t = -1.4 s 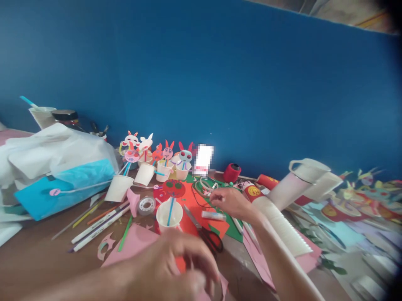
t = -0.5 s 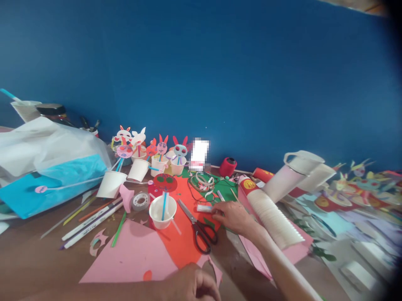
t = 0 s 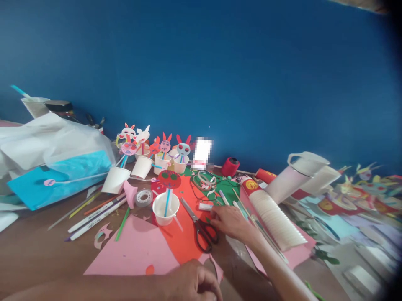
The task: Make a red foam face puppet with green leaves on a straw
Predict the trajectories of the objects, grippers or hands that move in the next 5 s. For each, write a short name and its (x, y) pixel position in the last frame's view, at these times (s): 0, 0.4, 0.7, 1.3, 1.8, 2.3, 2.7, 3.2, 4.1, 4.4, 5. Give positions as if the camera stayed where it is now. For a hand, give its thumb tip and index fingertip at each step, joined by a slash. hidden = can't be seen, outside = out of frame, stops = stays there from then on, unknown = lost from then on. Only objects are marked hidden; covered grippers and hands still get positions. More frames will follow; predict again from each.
white glue stick: (206, 207) (206, 207) (206, 207) (206, 207) (206, 207) (207, 211) (203, 230) (197, 243) (196, 231) (193, 227) hidden
clear glue stick cap: (202, 207) (202, 207) (202, 207) (202, 207) (202, 207) (202, 210) (195, 231) (189, 246) (216, 212) hidden hidden
small green foam leaf: (209, 221) (209, 221) (209, 221) (209, 226) (186, 248) (183, 255) (179, 253) (175, 250) hidden hidden hidden
left hand: (207, 299)/outside (208, 297)/outside (211, 292)/outside (194, 283)/(206, 290) (187, 237)/(193, 251) (189, 242)/(191, 251) (187, 245)/(190, 249) (190, 250)/(184, 259) (187, 234)/(179, 249) (185, 234)/(181, 246) (180, 236)/(180, 222)
right hand: (213, 220)/(215, 220) (215, 223)/(216, 223) (216, 225)/(215, 226) (215, 227)/(216, 229) (191, 251)/(193, 254) (209, 214)/(207, 208) (208, 236)/(202, 232) (198, 250)/(195, 247) (218, 220)/(216, 215) (216, 216)/(212, 214) unknown

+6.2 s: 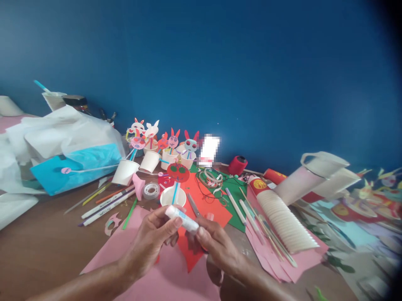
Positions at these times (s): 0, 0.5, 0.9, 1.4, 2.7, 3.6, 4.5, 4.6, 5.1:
white glue stick: (182, 219) (182, 219) (182, 220) (183, 221) (209, 213) (213, 227) (204, 233) (205, 234) (204, 228)
left hand: (181, 217)/(185, 215) (181, 217)/(185, 212) (182, 218)/(187, 213) (183, 218)/(186, 223) (187, 231)/(191, 226) (190, 220)/(195, 222) (191, 224)/(200, 223) (191, 224)/(201, 223) (190, 220)/(198, 222)
right hand: (197, 230)/(192, 244) (196, 230)/(193, 238) (200, 221)/(192, 246) (199, 222)/(196, 246) (216, 217)/(217, 212) (215, 239)/(211, 221) (209, 242)/(200, 226) (211, 242)/(201, 226) (211, 236)/(200, 223)

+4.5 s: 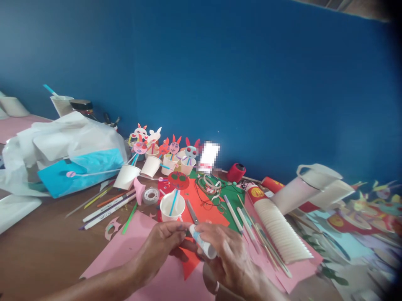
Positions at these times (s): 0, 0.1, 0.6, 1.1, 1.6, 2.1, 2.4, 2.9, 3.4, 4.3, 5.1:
white glue stick: (202, 242) (203, 242) (203, 237) (203, 236) (203, 236) (202, 238) (202, 237) (202, 235) (206, 235) (223, 196) (215, 228)
left hand: (190, 232)/(199, 231) (190, 232)/(199, 231) (189, 228)/(197, 230) (190, 229)/(197, 234) (191, 227)/(197, 237) (190, 226)/(197, 240) (189, 225)/(195, 238) (190, 226)/(196, 238) (190, 228)/(195, 236) (190, 241)/(196, 250) (188, 250)/(195, 234)
right hand: (207, 250)/(198, 234) (209, 250)/(199, 235) (209, 245)/(198, 232) (211, 242)/(198, 231) (209, 244)/(199, 229) (207, 246)/(199, 235) (210, 244)/(200, 233) (211, 242)/(200, 232) (212, 242)/(203, 231) (228, 206)/(223, 197) (218, 247)/(209, 236)

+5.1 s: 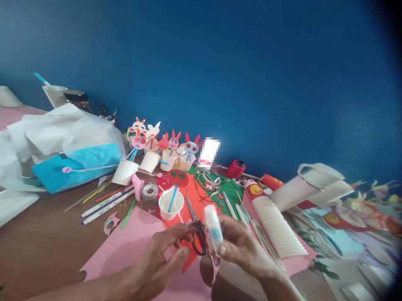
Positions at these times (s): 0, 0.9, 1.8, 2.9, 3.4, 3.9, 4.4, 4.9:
white glue stick: (214, 228) (178, 231) (178, 228) (180, 231) (184, 234) (221, 213) (214, 216) (214, 216)
left hand: (186, 247)/(193, 231) (184, 239)/(190, 227) (185, 236)/(193, 223) (184, 239)/(192, 222) (188, 242)/(194, 227) (189, 237)/(197, 243) (190, 235)/(187, 235) (191, 235)/(187, 237)
right hand: (216, 248)/(207, 236) (196, 249)/(191, 246) (196, 239)/(190, 242) (197, 229)/(195, 251) (200, 241)/(202, 240) (230, 215)/(233, 218) (205, 233)/(199, 234) (197, 245)/(193, 244)

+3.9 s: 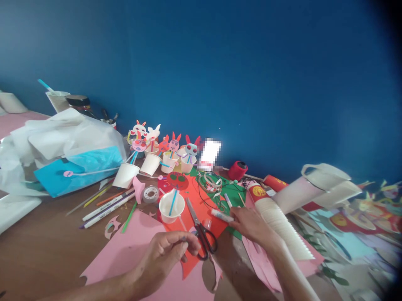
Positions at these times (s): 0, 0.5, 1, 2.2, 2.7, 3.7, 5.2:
white glue stick: (222, 217) (213, 221) stops
small green foam leaf: hidden (191, 238) (189, 241) (201, 168) (200, 170) stops
left hand: (190, 242)/(198, 248) (190, 239)/(188, 240) (192, 240)/(188, 241) (170, 158)/(180, 158) (173, 160)/(181, 160) (172, 166)/(178, 164) (179, 175)/(183, 175)
right hand: (232, 218)/(235, 221) (206, 238)/(200, 238) (198, 249)/(195, 249) (203, 170)/(203, 169) (203, 171)/(204, 171) (201, 176)/(203, 175) (200, 172)/(203, 175)

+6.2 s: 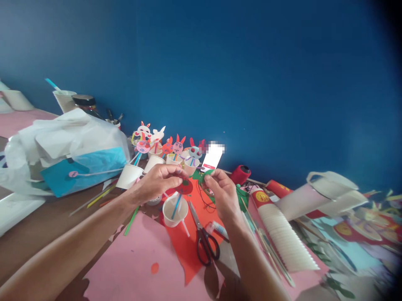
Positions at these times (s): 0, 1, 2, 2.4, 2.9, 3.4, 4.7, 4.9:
small green foam leaf: (207, 175) (206, 175) (204, 179) (203, 179) (203, 180) (204, 185) (216, 227) (215, 228)
red foam face with green eyes: (185, 186) (186, 186) (172, 210) (172, 211) (172, 211) hidden (206, 286) (206, 286)
left hand: (182, 180)/(189, 178) (187, 179)/(193, 179) (176, 177)/(179, 181) (173, 203)/(174, 204) (172, 204)/(175, 209) unknown
right hand: (207, 176)/(208, 179) (205, 177)/(208, 179) (206, 182)/(209, 181) (206, 183)/(209, 182) (206, 184)/(208, 183) (206, 191)/(209, 191) (218, 219)/(213, 220) (217, 179)/(212, 178)

